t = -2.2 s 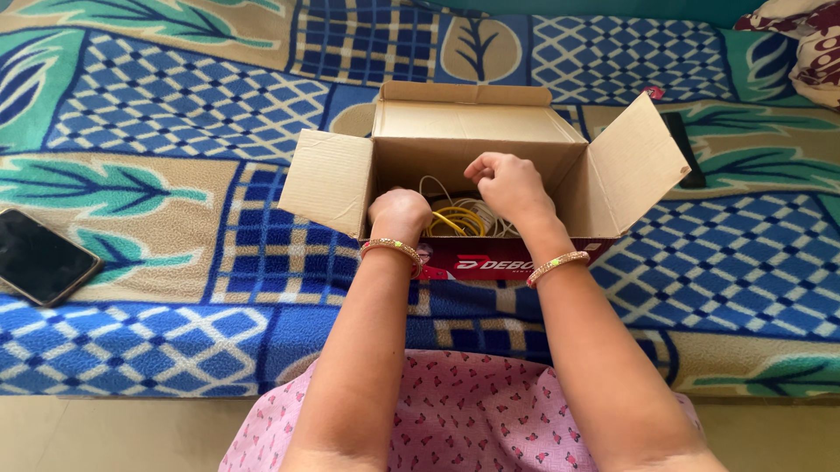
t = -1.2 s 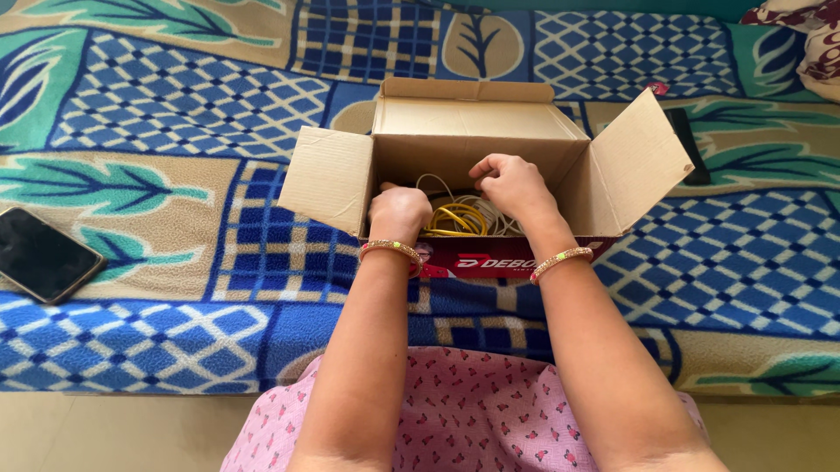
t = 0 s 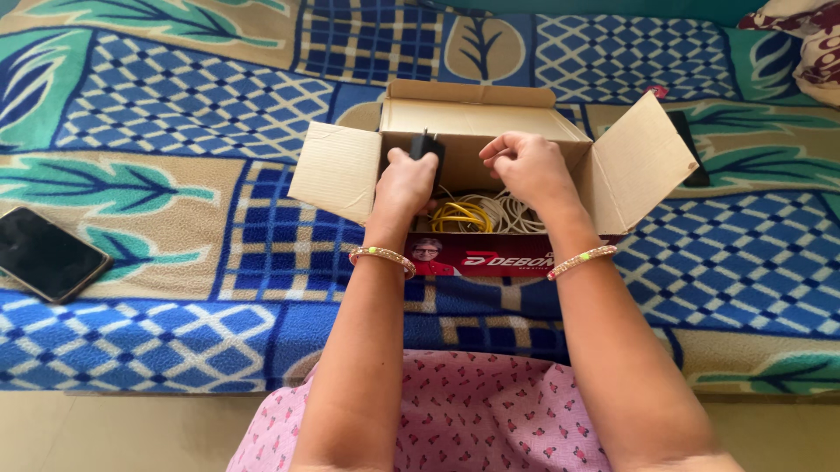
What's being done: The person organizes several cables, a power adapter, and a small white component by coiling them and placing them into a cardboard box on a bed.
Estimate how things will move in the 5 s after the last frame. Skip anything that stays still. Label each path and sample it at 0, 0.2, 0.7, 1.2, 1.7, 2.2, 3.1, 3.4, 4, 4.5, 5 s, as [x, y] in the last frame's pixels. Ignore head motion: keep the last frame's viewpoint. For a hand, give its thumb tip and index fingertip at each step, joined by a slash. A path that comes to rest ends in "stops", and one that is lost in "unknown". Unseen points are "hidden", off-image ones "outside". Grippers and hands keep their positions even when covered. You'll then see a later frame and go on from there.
black power adapter: [427, 157] [426, 133] [433, 124] [402, 124] [414, 133] [434, 150] [429, 149] [432, 149] [448, 97] [498, 142] [451, 116]
black USB cable: hidden hidden hidden hidden hidden hidden [474, 203] [477, 150] [594, 32] [551, 134] [571, 111]
left hand: [429, 155]/[405, 161] [432, 122]/[426, 134] [414, 105]/[429, 117] [378, 109]/[408, 119] [400, 115]/[422, 136] [423, 127]/[432, 151] [413, 129]/[424, 141] [411, 130]/[424, 139] [417, 73]/[457, 94] [490, 113]/[495, 136] [424, 96]/[458, 98]
right hand: [502, 159]/[487, 155] [494, 162]/[478, 159] [452, 90]/[436, 104] [470, 177]/[461, 183] [462, 194]/[456, 197] [464, 193]/[465, 196] [477, 190]/[483, 175] [489, 158]/[494, 149] [605, 63]/[607, 72] [526, 140]/[524, 107] [534, 104]/[533, 90]

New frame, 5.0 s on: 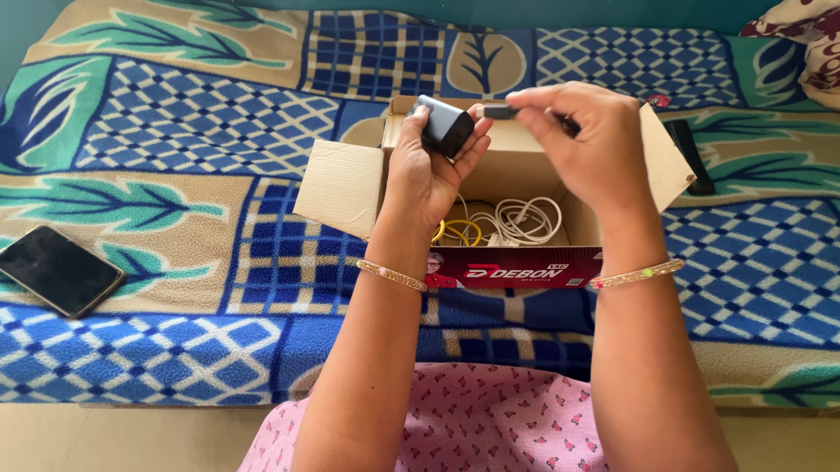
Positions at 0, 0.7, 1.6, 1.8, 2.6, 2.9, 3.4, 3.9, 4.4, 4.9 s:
black power adapter: [444, 126] [439, 127] [358, 117] [285, 109] [480, 195] [465, 178] [428, 112] [453, 159] [462, 186] [447, 161]
black USB cable: [558, 119] [518, 139] [489, 153] [489, 144] [594, 133] [565, 181] [442, 224] [450, 216] [460, 231] [487, 142]
left hand: [417, 108]/[450, 108] [417, 112]/[439, 108] [327, 95]/[353, 94] [247, 95]/[277, 87] [491, 190]/[511, 174] [482, 176]/[490, 167] [435, 91]/[432, 87] [463, 148]/[473, 147] [483, 188]/[476, 194] [464, 167]/[453, 173]
right hand: [522, 114]/[520, 100] [482, 136]/[489, 127] [490, 171]/[497, 154] [551, 185]/[553, 189] [647, 66]/[647, 49] [604, 123]/[579, 87] [446, 220]/[432, 220] [476, 209]/[486, 226] [502, 160]/[508, 164] [508, 146]/[503, 146]

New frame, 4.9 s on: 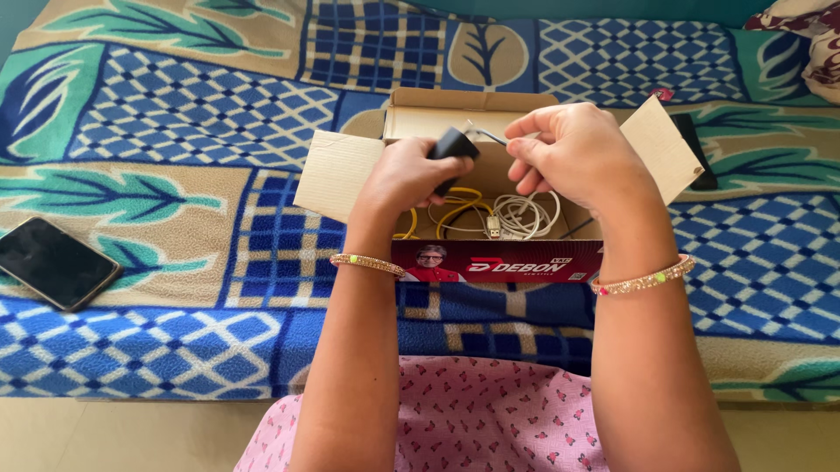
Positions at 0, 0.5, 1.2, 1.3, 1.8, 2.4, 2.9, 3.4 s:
black power adapter: [450, 156] [430, 125] [483, 188] [481, 189] [463, 158] [459, 150] [424, 136] [444, 192]
black USB cable: [491, 136] [449, 167] [493, 178] [494, 179] [502, 132] [486, 114] [429, 120] [447, 183]
left hand: [468, 162]/[456, 168] [420, 99]/[441, 116] [484, 187]/[495, 194] [486, 192]/[498, 196] [470, 168]/[484, 163] [480, 166]/[472, 157] [451, 124]/[444, 147] [462, 205]/[435, 211]
right hand: [513, 140]/[507, 140] [456, 193]/[468, 216] [516, 201]/[510, 195] [524, 187]/[522, 183] [499, 102]/[521, 102] [509, 102]/[507, 92] [476, 149]/[473, 135] [498, 203]/[532, 195]

